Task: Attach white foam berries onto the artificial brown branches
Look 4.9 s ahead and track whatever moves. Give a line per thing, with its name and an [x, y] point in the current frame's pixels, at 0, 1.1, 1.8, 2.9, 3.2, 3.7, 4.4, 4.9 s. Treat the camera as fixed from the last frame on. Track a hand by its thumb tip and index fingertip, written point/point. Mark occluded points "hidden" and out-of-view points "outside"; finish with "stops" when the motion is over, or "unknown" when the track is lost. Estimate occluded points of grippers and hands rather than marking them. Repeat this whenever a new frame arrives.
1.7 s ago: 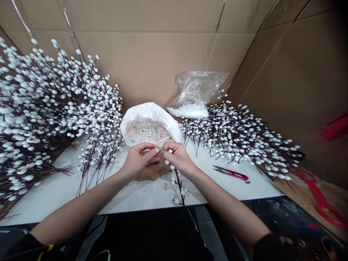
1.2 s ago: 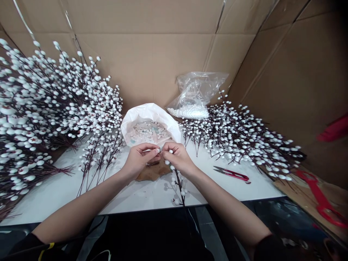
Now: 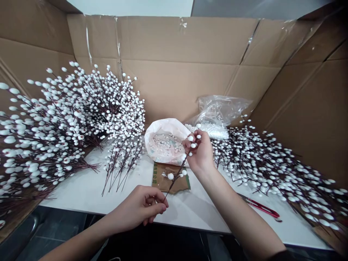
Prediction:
single brown sprig with white berries: [179, 171] [119, 161] hidden hidden hidden hidden hidden hidden
large bunch of white berry branches: [129, 120] [129, 120] [129, 120] [129, 120] [129, 120] [129, 120] [128, 120] [138, 107]
left hand: [168, 206]/[167, 209] [112, 179]/[110, 180] [109, 185]/[106, 191] [120, 180]/[112, 165] [113, 181]/[111, 167] stops
right hand: [196, 129]/[196, 135] [185, 185]/[182, 194] [112, 207]/[116, 192] [120, 140]/[122, 139] [129, 123]/[129, 122] [142, 121]/[139, 124] [140, 130]/[139, 128] [146, 126]/[144, 123]

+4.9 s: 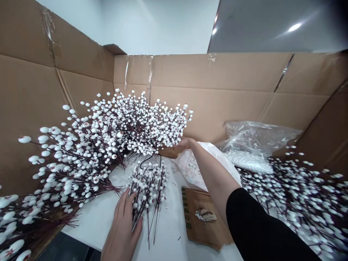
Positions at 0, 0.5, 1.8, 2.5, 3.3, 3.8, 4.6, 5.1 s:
large bunch of white berry branches: [166, 128] hidden [159, 140] [160, 142] [161, 142] [164, 141] stops
left hand: [138, 214]/[136, 193] [138, 215]/[137, 194] [139, 213]/[137, 194] [139, 215]/[137, 195] [138, 211]/[137, 194] [150, 130]/[155, 129] [159, 124]/[161, 117] [156, 123]/[158, 118]

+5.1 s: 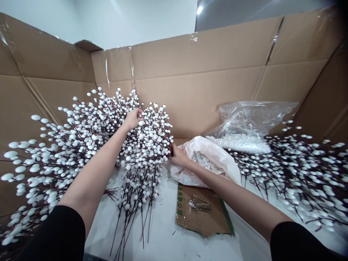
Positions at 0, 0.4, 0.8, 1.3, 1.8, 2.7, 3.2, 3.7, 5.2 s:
left hand: [142, 119]/[144, 114] [144, 121]/[145, 116] [144, 122]/[145, 115] [143, 122]/[147, 117] [145, 118]/[144, 115] [143, 116]/[141, 118] [138, 107]/[137, 105] [137, 114]/[142, 114] [141, 124]/[146, 118]

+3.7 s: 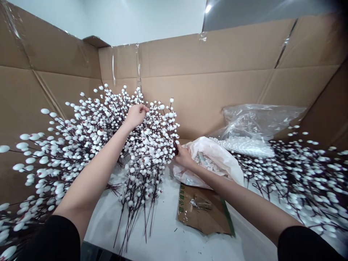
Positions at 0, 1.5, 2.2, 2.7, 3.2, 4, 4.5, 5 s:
large bunch of white berry branches: [156, 136] [158, 135] [168, 126] [171, 122] [177, 117] [178, 118] [187, 113] [197, 108]
left hand: [143, 112]/[148, 112] [146, 122]/[150, 117] [136, 105]/[144, 109] [128, 129]/[133, 125] [139, 138]/[135, 127] [143, 131]/[140, 133] [140, 132]/[137, 127] [157, 136]/[162, 136]
right hand: [172, 155]/[172, 147] [172, 156]/[173, 146] [176, 140]/[175, 135] [176, 143]/[177, 138] [175, 136]/[176, 131] [175, 141]/[177, 137] unknown

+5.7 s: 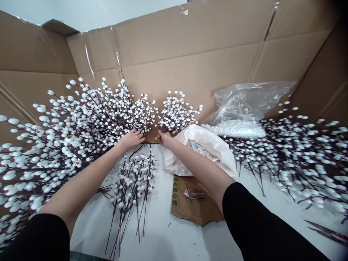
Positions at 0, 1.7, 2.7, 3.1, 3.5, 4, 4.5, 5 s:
large bunch of white berry branches: [177, 114] hidden [165, 122] stops
left hand: [140, 141]/[145, 142] [145, 143]/[144, 144] [125, 150]/[123, 152] [129, 145]/[125, 140] [129, 150]/[127, 152] [118, 218]/[110, 224] [126, 235]/[119, 230] [118, 219]/[108, 227]

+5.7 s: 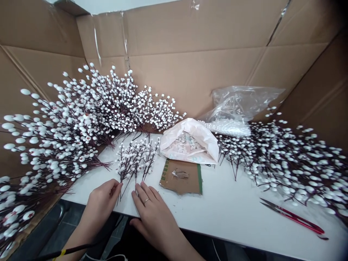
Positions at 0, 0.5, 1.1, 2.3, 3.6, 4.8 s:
left hand: [122, 185]/[117, 193] [112, 183]/[110, 187] [121, 182]/[118, 187] unknown
right hand: [130, 222]/[131, 193] [130, 223]/[131, 192] [121, 212]/[126, 191] [130, 189]/[127, 181] [125, 200]/[131, 184] [120, 196]/[124, 181]

